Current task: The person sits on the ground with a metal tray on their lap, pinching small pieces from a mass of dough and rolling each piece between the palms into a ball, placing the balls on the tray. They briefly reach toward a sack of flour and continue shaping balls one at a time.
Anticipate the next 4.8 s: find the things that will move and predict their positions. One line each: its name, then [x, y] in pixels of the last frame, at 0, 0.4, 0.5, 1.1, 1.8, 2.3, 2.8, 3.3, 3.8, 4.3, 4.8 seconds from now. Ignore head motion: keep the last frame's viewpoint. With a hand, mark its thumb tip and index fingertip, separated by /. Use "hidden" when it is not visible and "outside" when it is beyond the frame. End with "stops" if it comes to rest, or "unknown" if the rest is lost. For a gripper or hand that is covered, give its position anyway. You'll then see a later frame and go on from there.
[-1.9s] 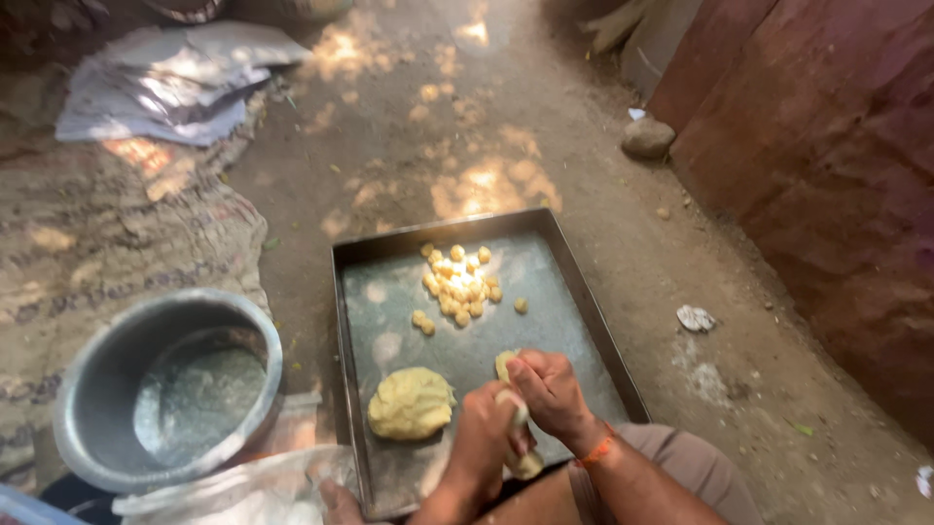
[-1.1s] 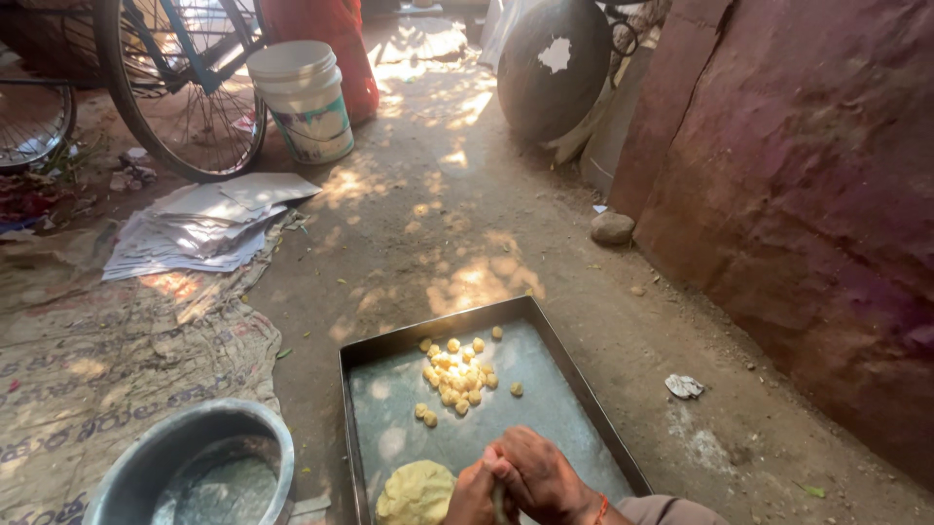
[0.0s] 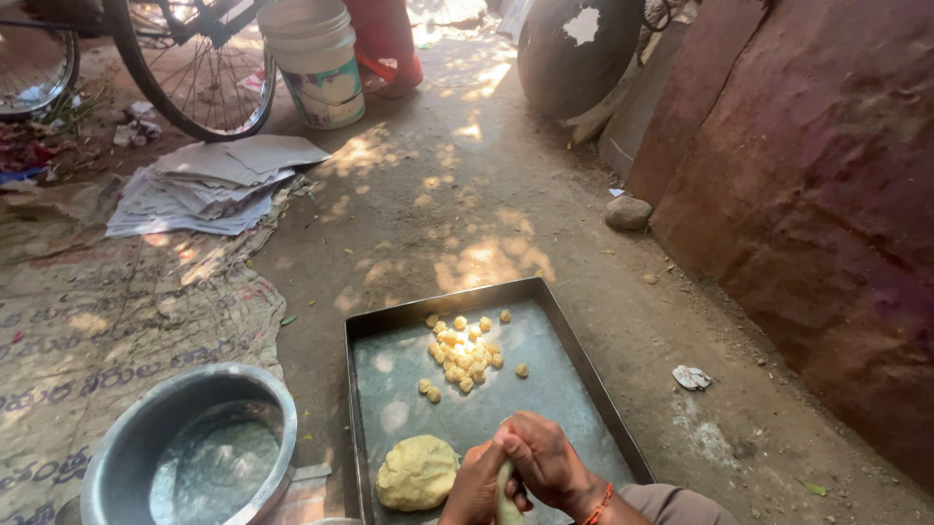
yellow dough roll: [506, 489] [513, 489] [509, 462] [505, 490] [490, 472] [510, 477] [497, 462] [504, 477] [511, 478] [489, 466] [502, 473]
small dough ball: hidden hidden hidden hidden hidden hidden hidden hidden [491, 402] [446, 404] [446, 404]
left hand: [501, 433]/[523, 456] [518, 457]/[526, 480] [507, 436]/[516, 463] [500, 430]/[522, 457] [466, 419]/[485, 408] [508, 439]/[523, 460] [479, 417]/[495, 414] [500, 426]/[516, 461] [503, 444]/[520, 471] [474, 420]/[504, 431] [505, 442]/[520, 463]
right hand: [506, 434]/[506, 449] [529, 404]/[517, 404] [519, 410]/[510, 388] [506, 435]/[507, 448] [498, 457]/[485, 433] [514, 426]/[518, 447] [513, 436]/[497, 405] [503, 438]/[509, 448] [523, 403]/[515, 396] [489, 448]/[480, 433] [503, 426]/[509, 449]

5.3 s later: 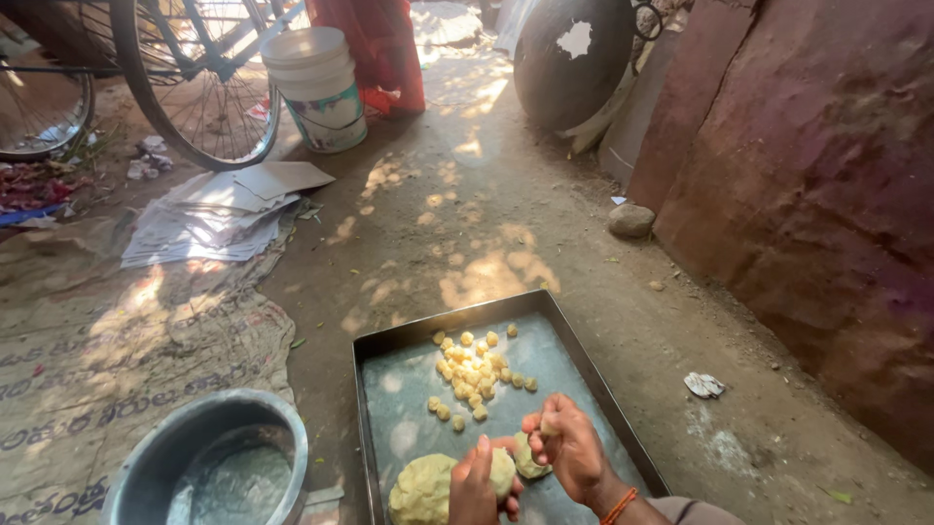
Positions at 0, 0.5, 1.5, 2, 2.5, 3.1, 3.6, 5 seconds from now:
yellow dough roll: [501, 472] [509, 475] hidden hidden hidden [536, 498] [542, 504] [519, 491]
left hand: [482, 438]/[511, 448] [508, 437]/[520, 443] [445, 418]/[480, 388] [482, 433]/[521, 391] [449, 419]/[490, 403] [529, 438]/[549, 466] [509, 465]/[542, 478] [509, 443]/[532, 468]
right hand: [543, 416]/[545, 417] [549, 426]/[541, 416] [478, 418]/[480, 373] [516, 385]/[521, 344] [495, 485]/[488, 441] [532, 454]/[532, 456] [580, 408]/[564, 430] [519, 459]/[509, 448]

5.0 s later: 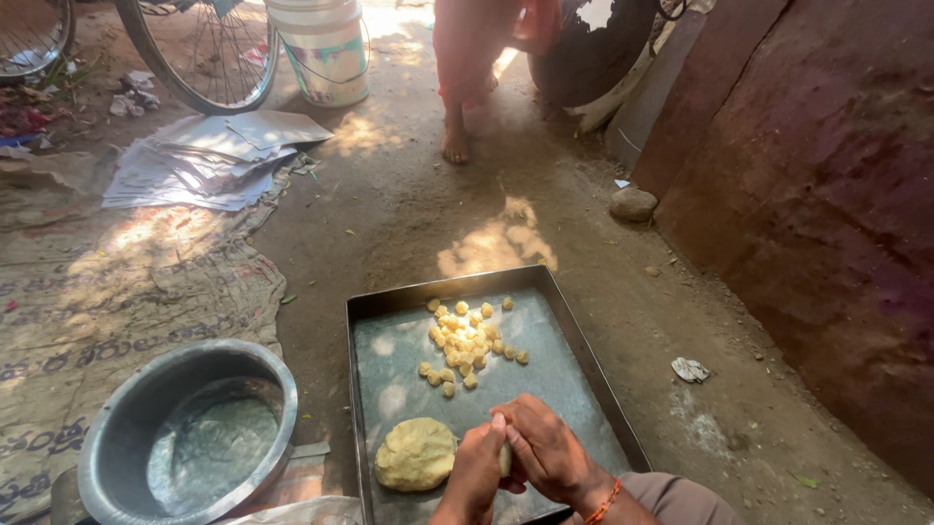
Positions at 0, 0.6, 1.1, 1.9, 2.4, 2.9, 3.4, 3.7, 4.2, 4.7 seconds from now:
yellow dough roll: [505, 458] [521, 472] [499, 466] [516, 456] [499, 453] [522, 451] hidden hidden hidden hidden
left hand: [498, 412]/[517, 437] [514, 445]/[534, 462] [475, 409]/[503, 417] [513, 426]/[525, 452] [487, 410]/[512, 436] [522, 439]/[533, 456] [497, 413]/[523, 423] [491, 407]/[515, 415] [491, 401]/[511, 407] [492, 401]/[508, 406]
right hand: [509, 427]/[499, 417] [532, 395]/[516, 411] [494, 444]/[484, 422] [538, 393]/[525, 371] [501, 431]/[494, 420] [522, 411]/[527, 433] [516, 411]/[504, 395] [577, 363]/[570, 397] [523, 431]/[533, 413] [513, 402]/[500, 412]

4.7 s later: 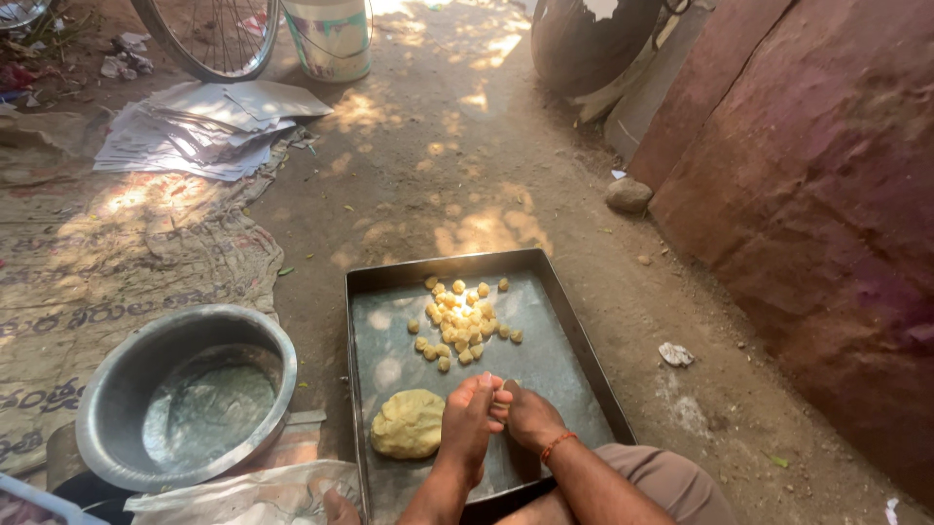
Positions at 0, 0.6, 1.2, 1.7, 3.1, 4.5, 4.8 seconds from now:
small lump of yellow dough: [506, 394] [501, 398] [501, 399] [475, 399] [489, 377] [498, 375] [469, 398]
left hand: [486, 377]/[501, 383] [485, 383]/[495, 388] [486, 385]/[492, 386] [450, 377]/[451, 377] [448, 375]/[459, 364] [444, 407]/[491, 369] [480, 419]/[462, 365]
right hand: [505, 381]/[491, 390] [502, 394]/[508, 395] [500, 402]/[504, 398] [497, 373]/[498, 368] [489, 389]/[506, 357] [507, 335]/[506, 312] [489, 415]/[486, 344]

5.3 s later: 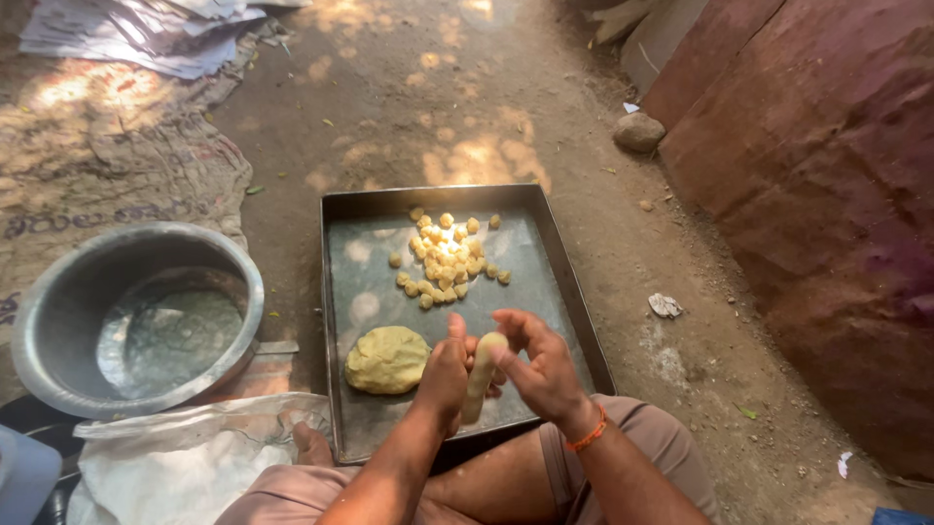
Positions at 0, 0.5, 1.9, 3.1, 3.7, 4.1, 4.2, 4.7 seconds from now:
small lump of yellow dough: [482, 373] [481, 401] [500, 394] [474, 375] [477, 400] [495, 394] [484, 379] [471, 388]
left hand: [454, 316]/[494, 354] [488, 334]/[499, 367] [503, 383]/[509, 405] [475, 340]/[482, 371] [481, 339]/[500, 370] [496, 368]/[497, 399] [487, 345]/[490, 379] [475, 335]/[492, 358]
right hand: [491, 348]/[490, 312] [489, 339]/[490, 351] [510, 317]/[497, 344] [514, 308]/[497, 301] [487, 345]/[486, 349] [521, 317]/[495, 314] [519, 310]/[497, 298] [472, 345]/[479, 349]

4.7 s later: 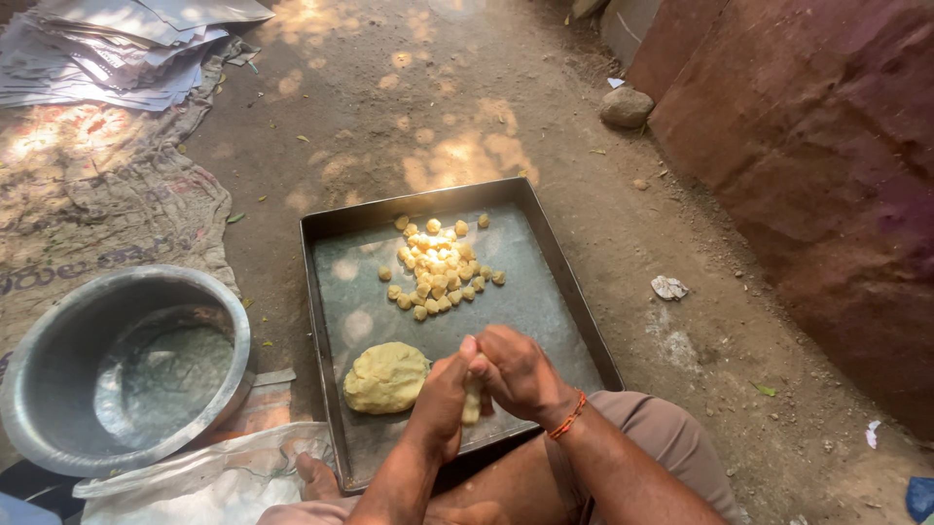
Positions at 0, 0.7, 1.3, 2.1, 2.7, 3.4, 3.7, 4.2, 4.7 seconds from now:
small lump of yellow dough: [473, 398] [469, 377] [484, 392] [464, 381] [491, 394] [472, 377] [484, 382] [480, 379] [471, 357]
small dough ball: hidden hidden hidden hidden [504, 334] [493, 283] stops
left hand: [473, 343]/[493, 364] [457, 336]/[475, 343] [484, 350]/[498, 378] [448, 332]/[481, 351] [487, 376]/[499, 396] [457, 333]/[483, 358] [481, 351]/[490, 376] [465, 345]/[488, 376] [474, 342]/[478, 349]
right hand: [468, 356]/[477, 357] [486, 340]/[477, 311] [488, 344]/[493, 364] [461, 368]/[459, 355] [518, 304]/[501, 324] [467, 356]/[465, 349] [488, 348]/[490, 361] [535, 300]/[524, 307] [535, 309]/[529, 347]

